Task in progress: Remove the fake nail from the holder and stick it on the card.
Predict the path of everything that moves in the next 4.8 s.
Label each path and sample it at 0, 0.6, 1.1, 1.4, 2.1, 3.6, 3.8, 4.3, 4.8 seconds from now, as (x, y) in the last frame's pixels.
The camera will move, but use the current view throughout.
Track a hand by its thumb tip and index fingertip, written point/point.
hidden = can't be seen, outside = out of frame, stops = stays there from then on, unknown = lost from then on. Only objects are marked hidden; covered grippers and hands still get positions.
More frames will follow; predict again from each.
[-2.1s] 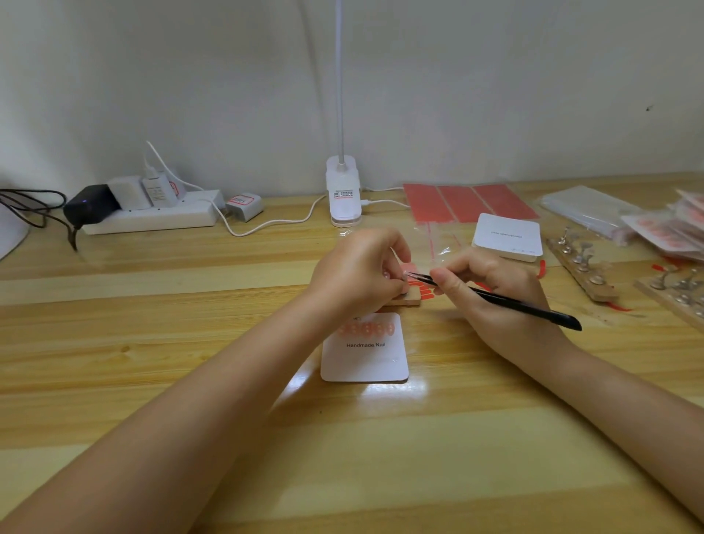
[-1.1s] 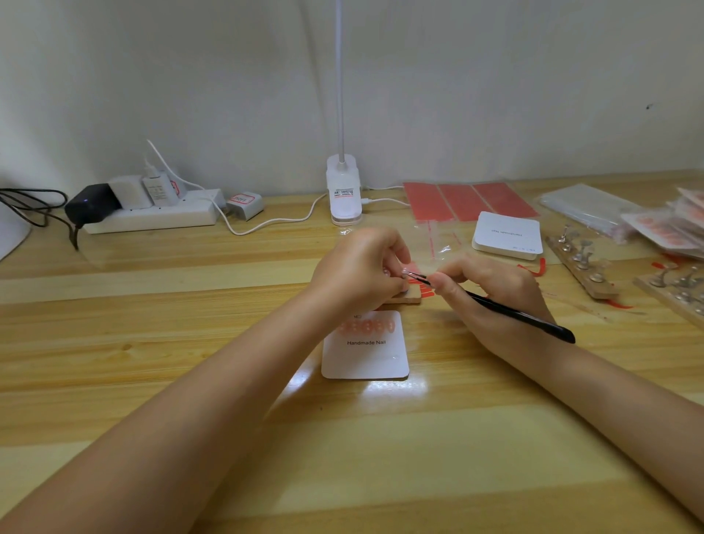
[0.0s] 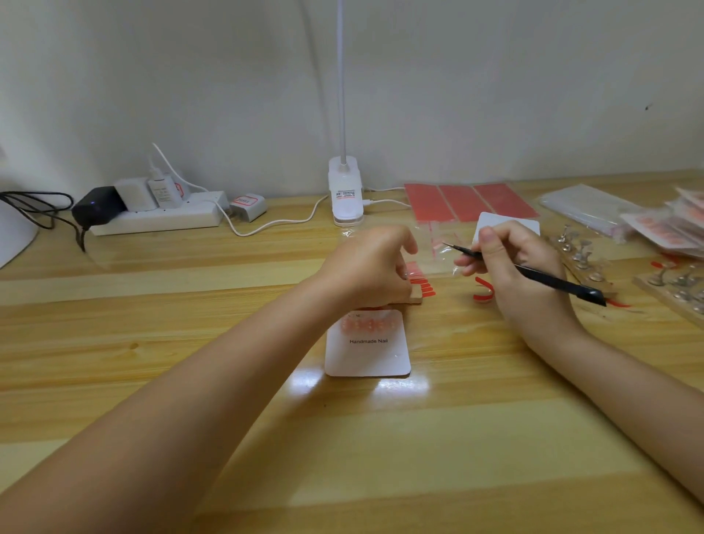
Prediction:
black tweezers: (527, 273) (538, 274) (515, 383) (507, 390) (504, 400) (499, 334) (465, 326) (487, 308) (479, 318)
white nail display card: (367, 342) (367, 342) (367, 342) (367, 342) (367, 342) (366, 341) (366, 347) (371, 301) (367, 288)
pink fake nail: (442, 243) (442, 238) (401, 335) (397, 342) (395, 352) (394, 353) (396, 362) (376, 339) (355, 325)
left hand: (406, 284)/(418, 249) (373, 360)/(374, 328) (372, 360)/(378, 331) (370, 359)/(381, 331) (370, 361)/(383, 332) (371, 364)/(375, 304) (375, 376)/(384, 301) (357, 328)/(341, 240) (346, 310)/(358, 330)
right hand: (479, 223)/(470, 247) (486, 220)/(473, 246) (431, 334)/(435, 349) (423, 346)/(435, 357) (421, 355)/(437, 363) (426, 298)/(436, 323) (406, 314)/(423, 311) (421, 292)/(439, 282) (408, 293)/(432, 285)

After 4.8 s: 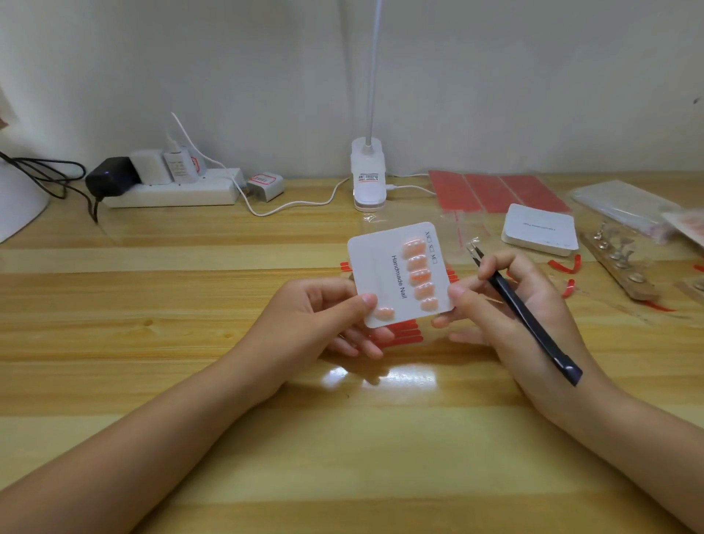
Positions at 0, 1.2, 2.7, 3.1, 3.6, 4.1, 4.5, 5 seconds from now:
black tweezers: (524, 314) (512, 310) (507, 311) (510, 312) (520, 324) (525, 333) (551, 326) (481, 342)
white nail display card: (400, 275) (403, 281) (405, 285) (403, 283) (400, 281) (400, 278) (409, 272) (408, 255)
pink fake nail: (384, 314) (387, 318) (388, 319) (388, 317) (386, 316) (388, 314) (391, 309) (400, 297)
left hand: (376, 298)/(389, 320) (382, 301)/(395, 326) (380, 299)/(391, 329) (379, 299)/(389, 321) (380, 297)/(394, 325) (398, 312)/(402, 312) (397, 310)/(410, 307) (387, 310)/(407, 304)
right hand: (444, 283)/(472, 276) (440, 300)/(465, 294) (441, 298)/(462, 296) (442, 298)/(461, 295) (417, 295)/(437, 310) (442, 304)/(443, 307) (489, 255)/(459, 291) (408, 312)/(416, 295)

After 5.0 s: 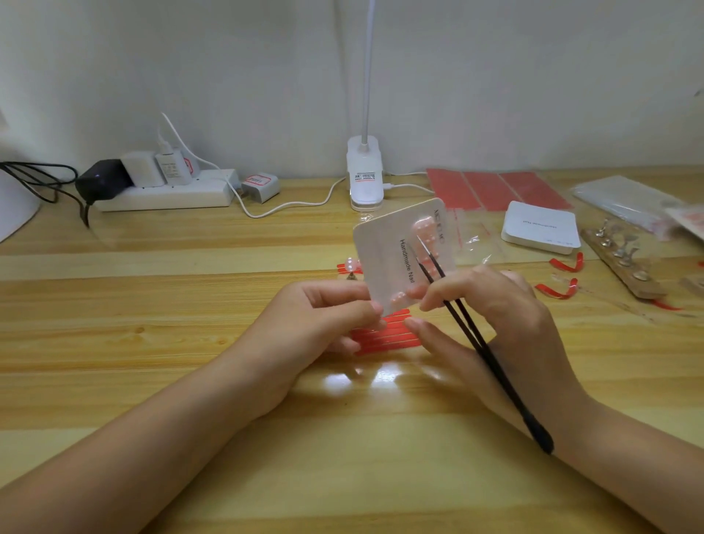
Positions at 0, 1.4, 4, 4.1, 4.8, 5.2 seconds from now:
black tweezers: (482, 347) (487, 357) hidden (490, 323) (520, 317) (524, 324)
white nail display card: (405, 257) (385, 277) (400, 286) (400, 287) (405, 308) (414, 309)
pink fake nail: (398, 301) (412, 318) hidden hidden (402, 349) (392, 342)
left hand: (384, 314)/(405, 308) (403, 324)/(426, 305) (417, 339)/(433, 322) (419, 337)/(434, 327) (409, 359)/(423, 359) (366, 315)/(366, 345)
right hand: (406, 316)/(414, 299) (414, 308)/(426, 314) unknown

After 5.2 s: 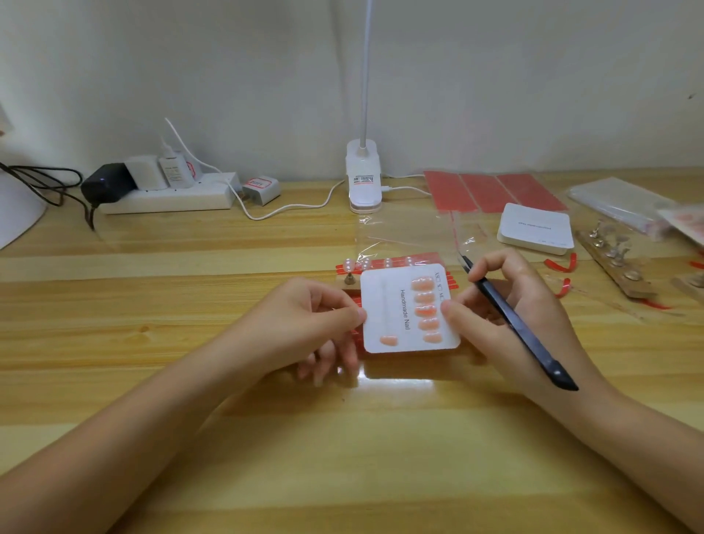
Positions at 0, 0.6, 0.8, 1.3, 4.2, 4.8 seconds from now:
black tweezers: (515, 322) (576, 269) (565, 264) (519, 221) (509, 283) (514, 263)
white nail display card: (409, 308) (396, 342) stops
pink fake nail: (388, 340) (375, 363) stops
left hand: (363, 314)/(363, 342) (366, 315)/(340, 344) (378, 287)/(370, 269) (424, 275)/(414, 233) (424, 279)/(414, 275) (425, 280)/(413, 274)
right hand: (440, 305)/(464, 285) (550, 202)/(461, 231) (502, 226)/(483, 233) (454, 219)/(469, 232) (420, 270)/(426, 276) (439, 243)/(448, 254)

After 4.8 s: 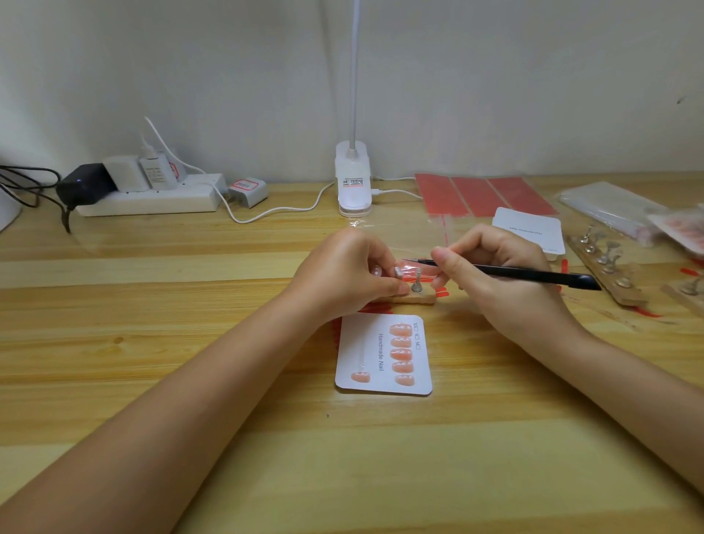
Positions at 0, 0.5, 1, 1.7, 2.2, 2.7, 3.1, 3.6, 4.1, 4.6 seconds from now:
black tweezers: (505, 272) (529, 270) (547, 263) (499, 382) (486, 408) (527, 330) (499, 326) (503, 324) (512, 327) (502, 331)
white nail display card: (383, 353) (383, 353) (383, 353) (383, 353) (383, 353) (383, 353) (383, 353) (383, 353) (395, 345) (397, 340)
pink fake nail: (360, 377) (360, 377) (360, 377) (360, 377) (360, 377) (360, 377) (360, 377) (360, 377) (371, 366) (382, 364)
pink fake nail: (403, 265) (424, 244) (432, 239) (383, 310) (379, 313) (368, 316) (372, 329) (380, 328) (385, 330) (381, 349)
left hand: (414, 287)/(402, 281) (418, 288)/(402, 281) (371, 310)/(372, 291) (385, 323)/(393, 324) (384, 308)/(387, 322) (367, 310)/(370, 330) (372, 319)/(370, 337) (363, 312)/(379, 301) (367, 375)/(374, 329) (383, 384)/(378, 336)
right hand: (428, 250)/(437, 262) (458, 236)/(462, 252) (474, 228)/(480, 246) (420, 322)/(423, 335) (402, 334)/(423, 350) (441, 308)/(448, 307) (438, 322)/(434, 315) (442, 320)/(435, 306) (436, 315)/(435, 300) (414, 320)/(425, 316)

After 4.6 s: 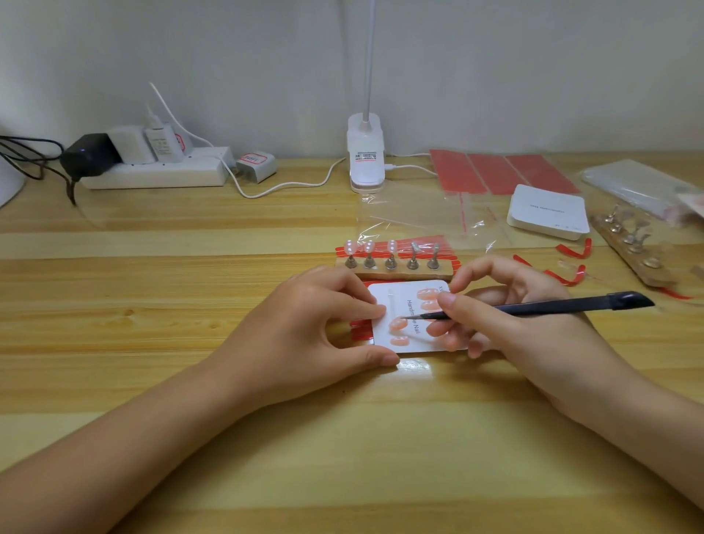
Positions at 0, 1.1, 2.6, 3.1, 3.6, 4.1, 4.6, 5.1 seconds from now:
black tweezers: (529, 308) (531, 330) (537, 293) (486, 351) (466, 361) (492, 351) (467, 359) (455, 362)
white nail display card: (415, 316) (412, 317) (403, 299) (384, 291) stops
pink fake nail: (399, 340) (399, 343) (433, 337) (423, 318) hidden hidden hidden hidden
pink fake nail: (398, 325) (399, 332) (416, 330) (409, 314) (410, 316) (425, 305) (411, 316) (408, 315)
left hand: (401, 361)/(394, 313) (405, 361)/(395, 313) (414, 314)/(421, 295) (391, 300)/(410, 287) (396, 299)/(413, 284) stops
right hand: (434, 296)/(445, 292) (431, 311)/(438, 311) (445, 260)/(470, 238) (410, 325)/(421, 296) (412, 309)/(423, 315) (417, 311)/(441, 288) (410, 316)/(419, 307) (408, 317)/(413, 312)

